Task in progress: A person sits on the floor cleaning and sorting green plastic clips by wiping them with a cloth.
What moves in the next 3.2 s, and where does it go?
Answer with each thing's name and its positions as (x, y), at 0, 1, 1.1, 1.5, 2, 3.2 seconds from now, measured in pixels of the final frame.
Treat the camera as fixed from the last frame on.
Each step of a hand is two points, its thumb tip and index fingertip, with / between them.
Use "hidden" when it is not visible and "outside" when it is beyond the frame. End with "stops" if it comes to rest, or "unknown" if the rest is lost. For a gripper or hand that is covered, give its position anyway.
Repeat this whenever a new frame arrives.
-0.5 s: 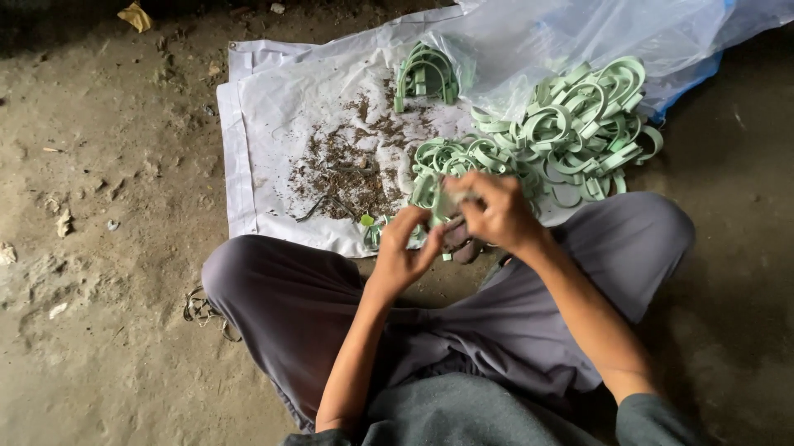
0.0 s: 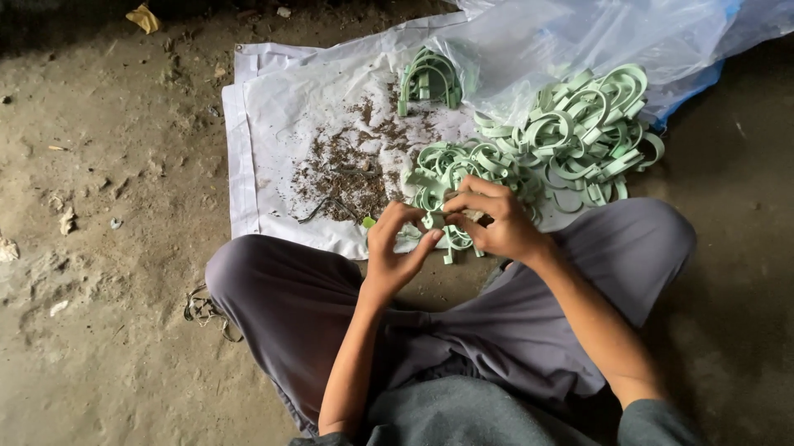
brownish-pink cloth rag: (471, 221) (452, 225) (450, 229) (476, 215) (570, 199) (639, 177)
green plastic clip: (431, 216) (423, 221) (425, 219) (416, 192) (386, 149) (455, 137)
left hand: (439, 228)/(428, 219) (415, 226)/(425, 230) (414, 225)/(424, 228) (417, 212)/(426, 217) (392, 172)/(401, 163) (467, 151)/(474, 149)
right hand: (443, 213)/(441, 216) (437, 230)/(430, 229) (437, 224)/(430, 226) (462, 214)/(453, 216) (607, 132)/(611, 130) (677, 135)/(676, 137)

